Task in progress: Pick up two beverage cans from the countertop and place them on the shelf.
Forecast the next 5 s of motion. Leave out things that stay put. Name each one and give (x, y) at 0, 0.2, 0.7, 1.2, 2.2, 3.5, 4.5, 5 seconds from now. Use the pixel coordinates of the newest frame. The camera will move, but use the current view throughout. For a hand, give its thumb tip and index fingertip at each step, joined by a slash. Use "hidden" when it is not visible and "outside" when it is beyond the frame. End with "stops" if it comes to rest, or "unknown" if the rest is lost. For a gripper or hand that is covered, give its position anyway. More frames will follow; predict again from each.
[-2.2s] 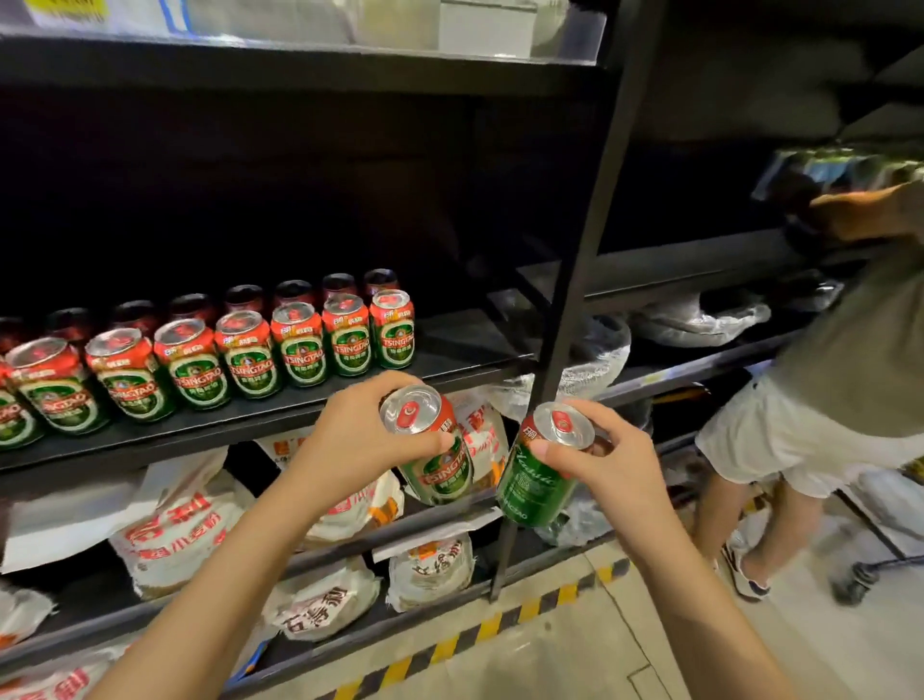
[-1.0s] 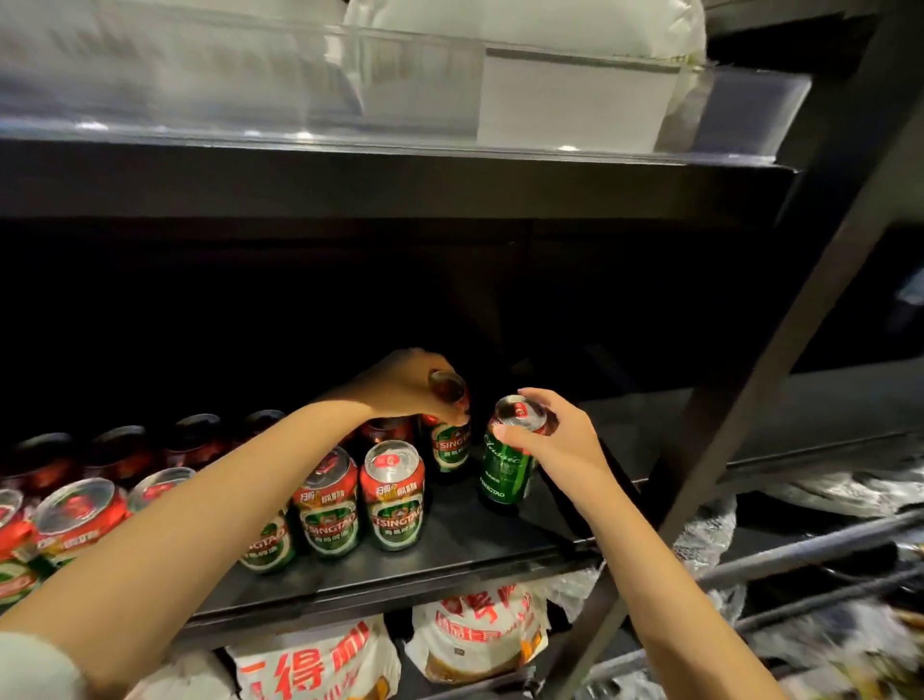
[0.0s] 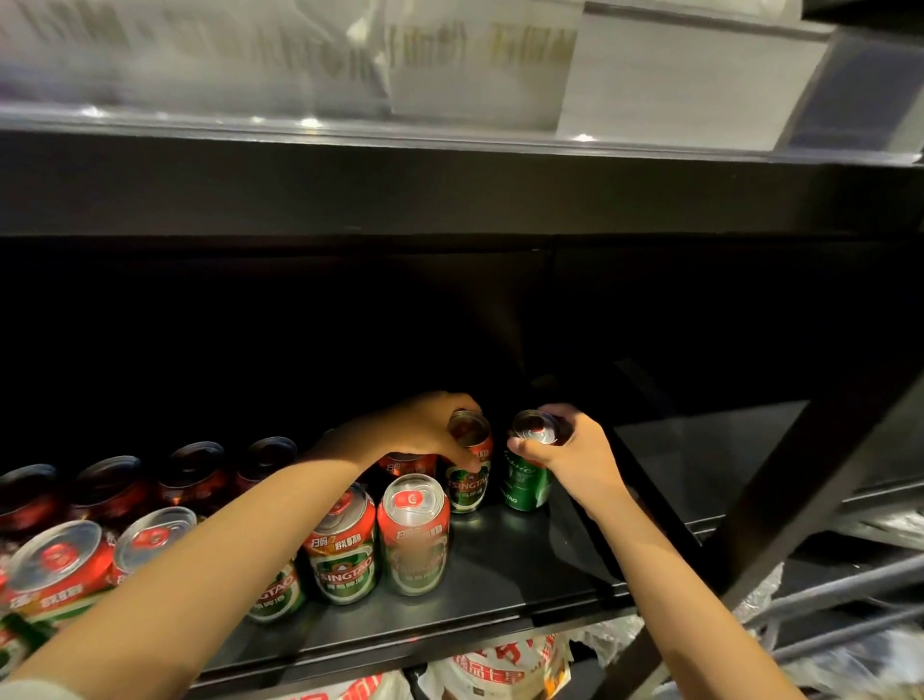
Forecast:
left hand: (477, 466)/(482, 412) (479, 459)/(480, 406) (476, 452)/(477, 409) (474, 452)/(477, 410) (472, 449)/(477, 406) (475, 447)/(474, 390) unknown
right hand: (509, 445)/(534, 411) (507, 444)/(534, 401) (494, 437)/(524, 420) (501, 447)/(520, 429) (507, 454)/(517, 404) (520, 452)/(568, 405) unknown

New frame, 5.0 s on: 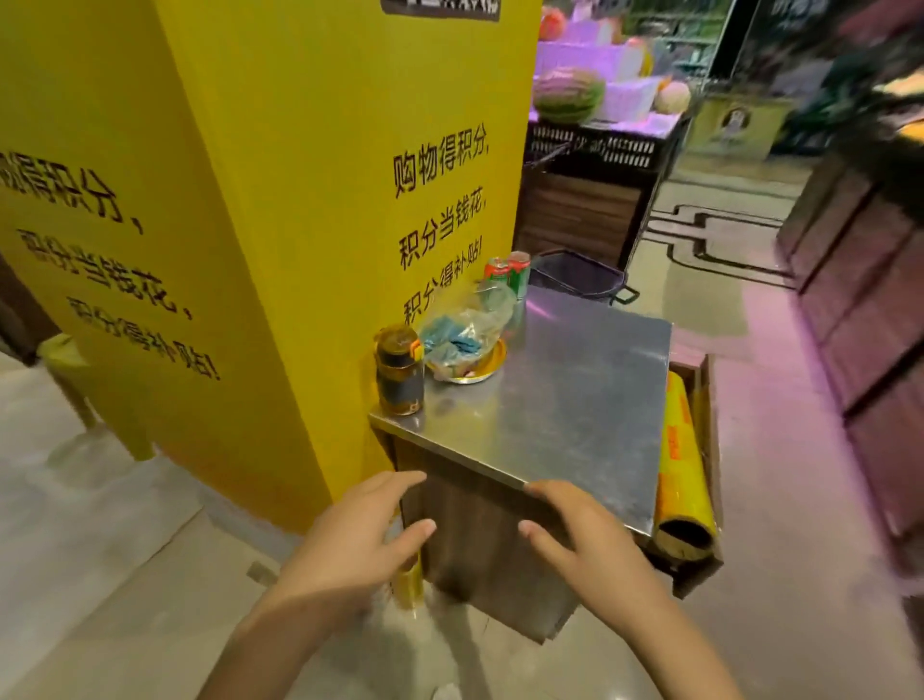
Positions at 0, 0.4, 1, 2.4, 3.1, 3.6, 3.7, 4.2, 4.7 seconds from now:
green and red Tsingtao beer can: (497, 284) (497, 284) (497, 284) (500, 242) (251, 348) hidden hidden hidden hidden
green and red Tsingtao beer can: (517, 277) (517, 277) (517, 277) (546, 249) (357, 277) hidden hidden hidden hidden
left hand: (438, 507)/(434, 452) (513, 349)/(505, 328) (509, 253)/(504, 243) (511, 237)/(494, 219) (272, 325)/(217, 296) unknown
right hand: (518, 517)/(515, 478) (561, 370)/(563, 352) (542, 270)/(544, 259) (543, 245)/(544, 224) (370, 268)/(338, 231) unknown

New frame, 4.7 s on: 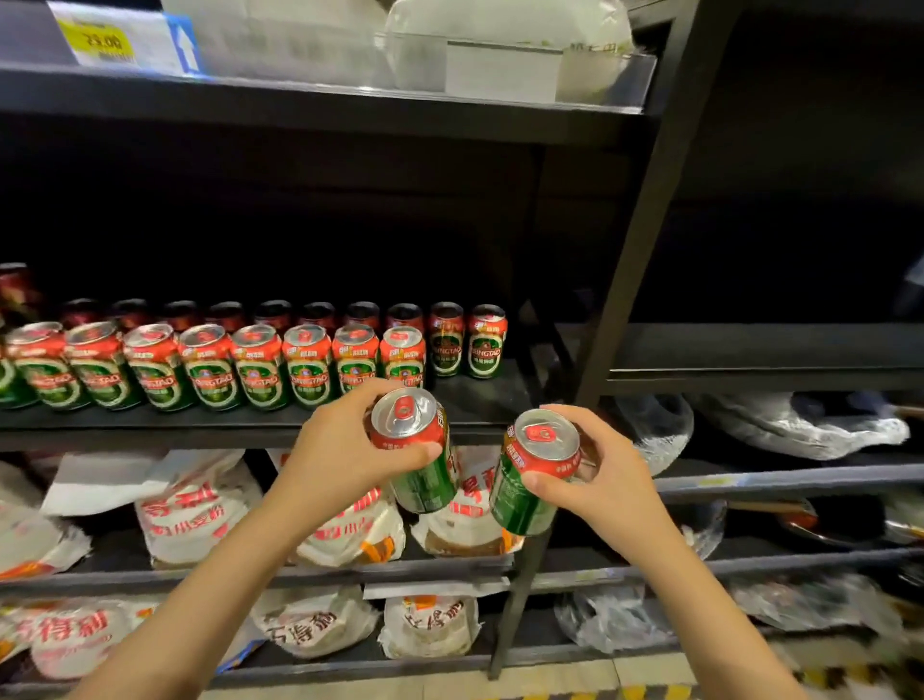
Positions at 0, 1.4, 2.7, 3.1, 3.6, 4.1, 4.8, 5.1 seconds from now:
green and red Tsingtao beer can: (414, 450) (447, 362) stops
green and red Tsingtao beer can: (534, 472) (490, 372) stops
left hand: (443, 451)/(422, 398) (464, 364)/(453, 344) (457, 350)/(454, 340) (463, 348)/(449, 333) (455, 345)/(461, 321) (463, 349)/(449, 337) (460, 347)/(459, 332) (459, 348)/(459, 332)
right hand: (520, 479)/(533, 416) (479, 371)/(490, 331) (474, 352)/(497, 325) (476, 351)/(488, 326) (475, 351)/(493, 329) (476, 351)/(491, 331) (479, 352)/(495, 332) (480, 352)/(498, 324)

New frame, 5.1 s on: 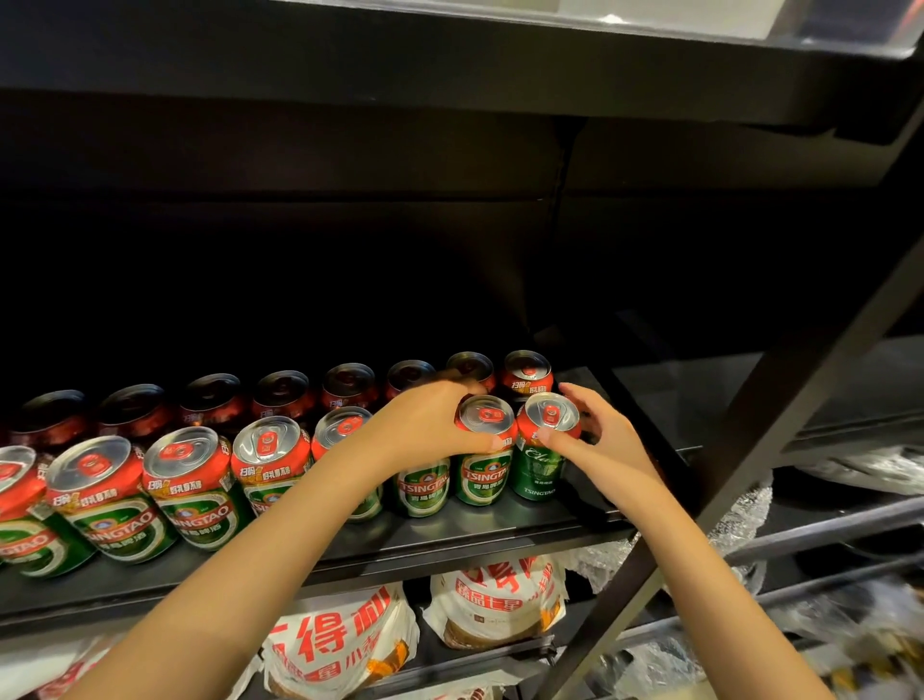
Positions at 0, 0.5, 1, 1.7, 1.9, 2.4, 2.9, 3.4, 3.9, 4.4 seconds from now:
left hand: (510, 439)/(498, 404) (508, 439)/(496, 401) (508, 439)/(494, 400) (509, 436)/(498, 399) (509, 437)/(498, 398) (510, 433)/(498, 399) (510, 437)/(498, 399) (504, 435)/(496, 385) (497, 433)/(494, 377) (491, 427)/(481, 363)
right hand: (533, 432)/(550, 385) (538, 433)/(549, 388) (532, 437)/(543, 396) (524, 427)/(559, 405) (530, 432)/(551, 379) (524, 423)/(552, 388) (520, 426)/(553, 395) (525, 424)/(556, 398) (529, 430)/(547, 394) (543, 448)/(583, 399)

